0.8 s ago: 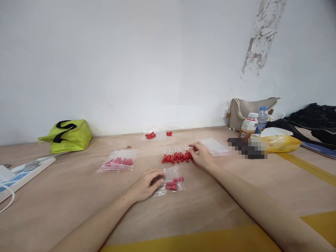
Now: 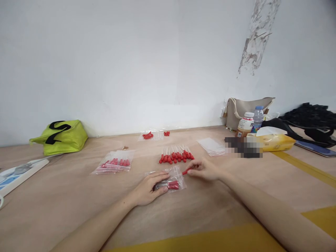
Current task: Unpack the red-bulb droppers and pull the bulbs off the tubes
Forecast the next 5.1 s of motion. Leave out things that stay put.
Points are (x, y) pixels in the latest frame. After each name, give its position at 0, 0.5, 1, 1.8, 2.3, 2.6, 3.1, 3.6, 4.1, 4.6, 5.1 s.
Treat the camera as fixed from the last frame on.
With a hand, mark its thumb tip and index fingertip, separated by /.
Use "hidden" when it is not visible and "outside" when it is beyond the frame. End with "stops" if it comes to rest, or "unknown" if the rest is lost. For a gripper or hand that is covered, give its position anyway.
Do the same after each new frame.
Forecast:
red-bulb dropper: (183, 174) (200, 149) (194, 155) (192, 155) hidden hidden hidden hidden hidden hidden hidden
bunch of red-bulb droppers: (170, 185) (170, 185) (170, 185) (168, 181) (188, 166) (202, 143) (185, 151) (193, 149) (192, 154) stops
left hand: (168, 188)/(172, 176) (166, 188)/(171, 177) (167, 188)/(171, 177) (165, 186)/(170, 174) (165, 195)/(171, 177) unknown
right hand: (189, 171)/(187, 171) (198, 149)/(200, 150) (197, 153)/(196, 154) (176, 186)/(173, 179) (193, 163)/(191, 160) (208, 141)/(207, 139) (185, 150)/(180, 149) (193, 145)/(193, 145) (193, 152)/(193, 150) (193, 151)/(193, 153) (174, 178)/(176, 171)

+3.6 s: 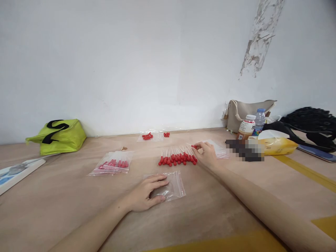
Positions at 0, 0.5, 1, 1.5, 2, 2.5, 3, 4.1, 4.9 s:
clear zip bag: (167, 187) (167, 187) (167, 186) (167, 189) (195, 151) (211, 147) stops
clear zip bag: (113, 162) (113, 162) (113, 162) (113, 162) (113, 162) (113, 162) (116, 162) (151, 190) (169, 182)
right hand: (193, 148)/(193, 148) (193, 155)/(193, 153) (194, 154)/(193, 155) (174, 182)/(176, 174) (202, 142)/(205, 139) (221, 141)/(221, 140) (191, 165)/(189, 162) (183, 183)/(185, 181) (181, 179)/(185, 181)

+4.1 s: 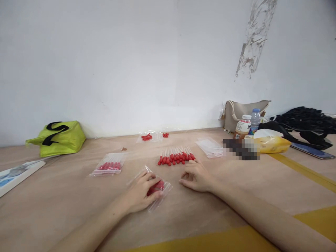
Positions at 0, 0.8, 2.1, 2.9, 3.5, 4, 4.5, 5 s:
clear zip bag: (151, 188) (168, 179) (167, 181) (164, 182) (166, 179) stops
bunch of red-bulb droppers: hidden hidden hidden hidden (170, 183) (173, 180) (176, 182) (189, 167)
left hand: (158, 196)/(163, 179) (177, 192)/(178, 174) (175, 169)/(180, 173) (175, 172)/(175, 176) (160, 191)/(164, 173) (160, 187)/(165, 178) stops
right hand: (182, 181)/(183, 179) (180, 178)/(184, 180) (187, 177)/(182, 173) (184, 178)/(182, 183) (177, 184)/(171, 179) (179, 182)/(174, 178) (180, 186)/(179, 179) (194, 165)/(193, 162)

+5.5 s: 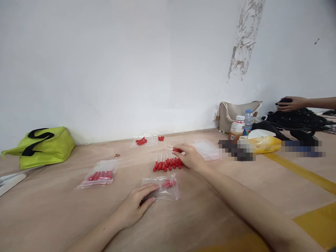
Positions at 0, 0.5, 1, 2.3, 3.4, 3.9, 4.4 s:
clear zip bag: (162, 188) (161, 188) (162, 188) (165, 188) (166, 187) (168, 192) (169, 192)
bunch of red-bulb droppers: (174, 150) (166, 161) (170, 159) hidden hidden hidden hidden
bunch of red-bulb droppers: (164, 185) (164, 185) (164, 185) (169, 186) (194, 169) (174, 150) (165, 163)
left hand: (154, 198)/(161, 187) (155, 198)/(161, 187) (154, 198)/(160, 187) (157, 201)/(164, 188) (157, 214)/(166, 194) (156, 208)/(165, 189) (156, 207)/(164, 190)
right hand: (175, 151)/(173, 149) (163, 161)/(161, 161) (168, 160)/(169, 161) (174, 188)/(174, 184) (198, 163)/(197, 161) (175, 152)/(172, 151) (162, 163)/(162, 161)

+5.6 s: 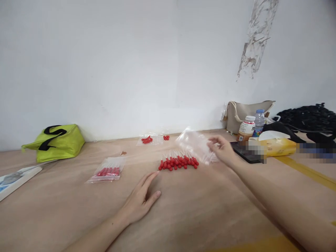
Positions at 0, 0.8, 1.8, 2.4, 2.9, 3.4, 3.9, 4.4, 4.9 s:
clear zip bag: (195, 146) (210, 150) stops
clear zip bag: (108, 169) (111, 169) (132, 181) (128, 182) (155, 188) (175, 196) (179, 200) (177, 199) (174, 199)
left hand: (158, 192)/(160, 173) (113, 179)/(117, 167) (137, 192)/(139, 190) (130, 195)/(136, 191) (142, 172)/(143, 179) (165, 183)/(161, 188) (167, 188)/(162, 190) (164, 185)/(158, 189) (163, 183)/(157, 186)
right hand: (208, 145)/(209, 143) (201, 153)/(200, 152) (169, 184)/(168, 186) (170, 184)/(169, 185) (169, 182)/(168, 163) (169, 183)/(167, 179) (165, 184)/(157, 184) (165, 182)/(161, 185) (163, 181)/(161, 184)

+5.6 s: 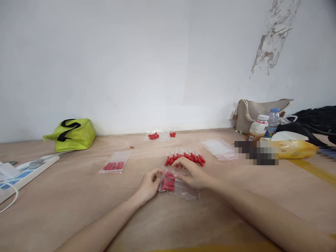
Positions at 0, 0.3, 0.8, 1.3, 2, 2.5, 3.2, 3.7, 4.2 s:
bunch of red-bulb droppers: hidden (172, 179) (172, 179) (168, 181) (163, 179) (152, 174) (159, 156) (161, 159) (161, 159)
left hand: (164, 175)/(166, 177) (161, 178)/(164, 176) (164, 176)/(171, 175) (168, 185)/(171, 183) (159, 176)/(164, 178) (151, 175)/(150, 171) (156, 160)/(163, 159) (161, 162)/(163, 157) (161, 183)/(164, 182)
right hand: (176, 178)/(173, 170) (184, 200)/(181, 178) (183, 191)/(180, 181) (183, 190)/(178, 182) (183, 189)/(178, 181) (183, 189)/(179, 182) (183, 189)/(178, 181) (183, 189)/(179, 181) (184, 189)/(182, 183)

